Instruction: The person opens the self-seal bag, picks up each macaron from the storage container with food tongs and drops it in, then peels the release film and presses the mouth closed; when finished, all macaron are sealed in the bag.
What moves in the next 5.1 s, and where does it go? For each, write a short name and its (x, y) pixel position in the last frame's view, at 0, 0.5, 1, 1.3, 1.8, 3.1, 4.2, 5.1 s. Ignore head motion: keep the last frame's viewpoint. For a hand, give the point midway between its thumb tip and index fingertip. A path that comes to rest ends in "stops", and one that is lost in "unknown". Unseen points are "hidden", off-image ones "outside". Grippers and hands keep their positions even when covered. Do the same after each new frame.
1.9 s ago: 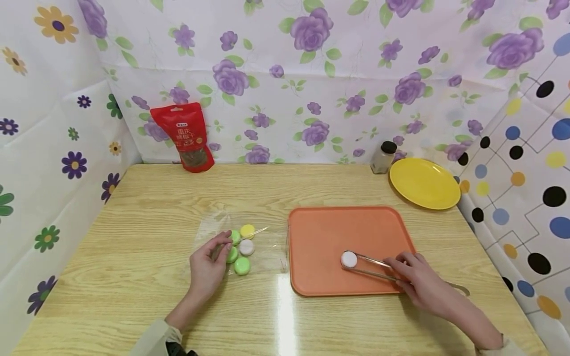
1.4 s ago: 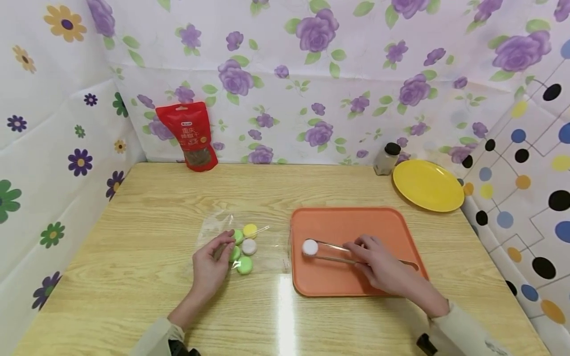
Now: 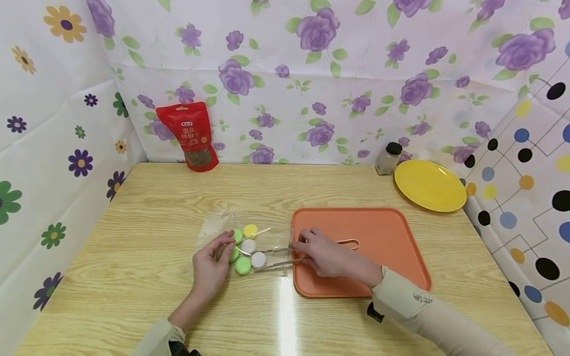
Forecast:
metal food tongs: (307, 251) (324, 252) (374, 259) (404, 270) (446, 278) (459, 280) (460, 286) (460, 286)
clear self-seal bag with macarons: (246, 245) (246, 246) (247, 245) (247, 246) (247, 246) (246, 246) (242, 251) (237, 258)
left hand: (232, 241) (232, 242) (233, 242) (233, 243) (233, 243) (232, 243) (223, 256) (226, 262)
right hand: (293, 252) (311, 251) (356, 256) (382, 260) (427, 261) (435, 260) (265, 272) (256, 260)

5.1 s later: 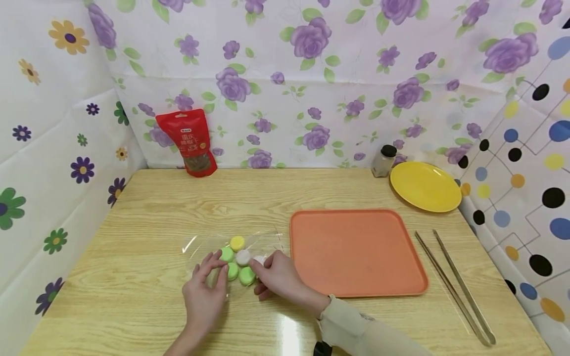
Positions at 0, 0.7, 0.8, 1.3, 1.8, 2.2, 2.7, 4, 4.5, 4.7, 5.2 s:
pale pink macaron: (259, 261) (257, 260) (257, 257) (259, 250) (260, 251) (260, 251) (260, 251) (261, 234) (274, 236) (278, 240) (305, 288)
clear self-seal bag with macarons: (236, 260) (234, 261) (235, 260) (240, 260) (240, 261) (240, 261) (240, 261) (258, 237) (264, 227) (268, 231) (295, 270)
left hand: (225, 264) (221, 256) (219, 250) (231, 220) (249, 224) (255, 229) (253, 235) (219, 212) (216, 204) (220, 210) (242, 245)
right hand: (254, 262) (258, 269) (260, 267) (269, 255) (269, 254) (270, 254) (270, 254) (286, 214) (299, 190) (305, 197) (327, 236)

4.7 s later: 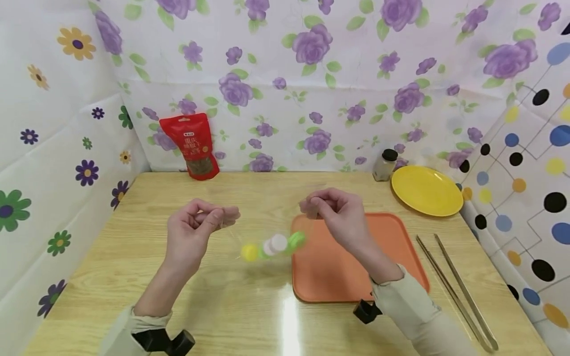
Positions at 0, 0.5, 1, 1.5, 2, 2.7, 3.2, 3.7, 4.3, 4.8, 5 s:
pale pink macaron: (279, 242) (306, 291) (326, 325) (324, 328) (320, 318) hidden hidden (314, 316) (316, 312) stops
clear self-seal bag with macarons: (269, 233) (296, 273) (313, 296) (312, 295) (307, 290) (295, 305) (303, 304) (303, 301) (305, 300) (310, 303) (310, 303)
thin clear release film strip: hidden hidden (311, 257) (310, 250) (300, 245) hidden hidden hidden (296, 267) (327, 254) (339, 245)
left hand: (222, 213) (243, 248) (261, 283) (263, 272) (264, 267) (270, 272) (278, 279) (280, 281) (275, 281) (265, 279) (263, 279)
right hand: (306, 200) (328, 239) (352, 277) (350, 268) (353, 249) (265, 263) (277, 271) (283, 268) (302, 251) (355, 214) (379, 205)

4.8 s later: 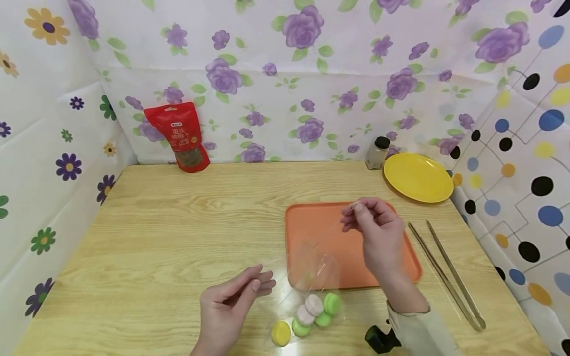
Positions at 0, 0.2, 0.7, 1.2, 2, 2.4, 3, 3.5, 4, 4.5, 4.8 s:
clear self-seal bag with macarons: (305, 295) (304, 295) (307, 294) (309, 292) (308, 290) (307, 290) (308, 291) (307, 291) (311, 286) stops
thin clear release film strip: (321, 245) (333, 236) (379, 221) (426, 229) (423, 247) (423, 242) hidden hidden hidden hidden hidden
right hand: (349, 205) (373, 195) (432, 182) (438, 198) (422, 213) (425, 209) (323, 238) (336, 253) (353, 259) (349, 249) (350, 247)

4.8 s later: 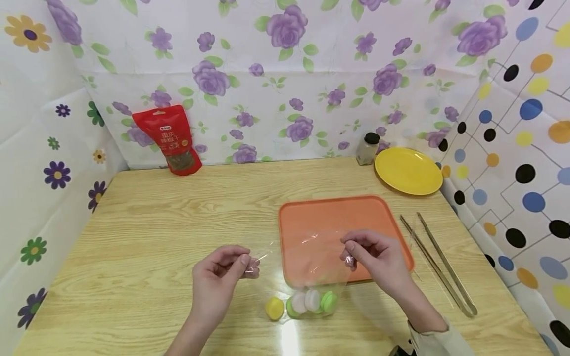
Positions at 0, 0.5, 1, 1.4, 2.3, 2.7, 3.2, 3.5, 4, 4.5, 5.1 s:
left hand: (248, 253) (248, 252) (248, 254) (246, 259) (242, 259) (248, 261) (249, 253) (251, 254) (259, 265) (262, 268) (258, 269)
right hand: (340, 242) (339, 241) (341, 246) (341, 251) (339, 254) (340, 254) (339, 252) (342, 245) (307, 260) (267, 271) (297, 269)

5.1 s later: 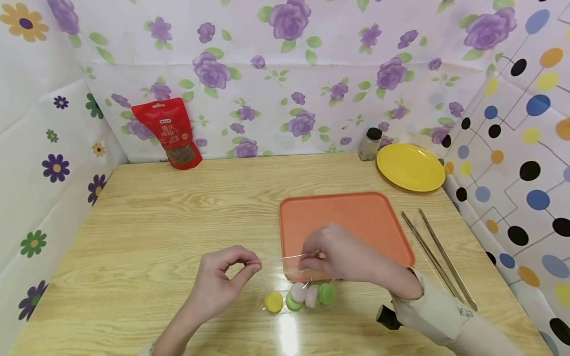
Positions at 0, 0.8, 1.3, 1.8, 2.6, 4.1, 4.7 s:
pale pink macaron: (312, 296) (312, 299) (312, 300) (313, 300) (312, 302) (246, 274) (245, 269)
clear self-seal bag with macarons: (298, 283) (301, 284) (300, 285) (301, 285) (302, 287) (235, 255) (232, 249)
left hand: (259, 266) (257, 267) (255, 266) (261, 264) (269, 270) (182, 229) (184, 216)
right hand: (298, 266) (329, 264) (334, 261) (333, 263) (329, 262) (267, 225) (262, 212)

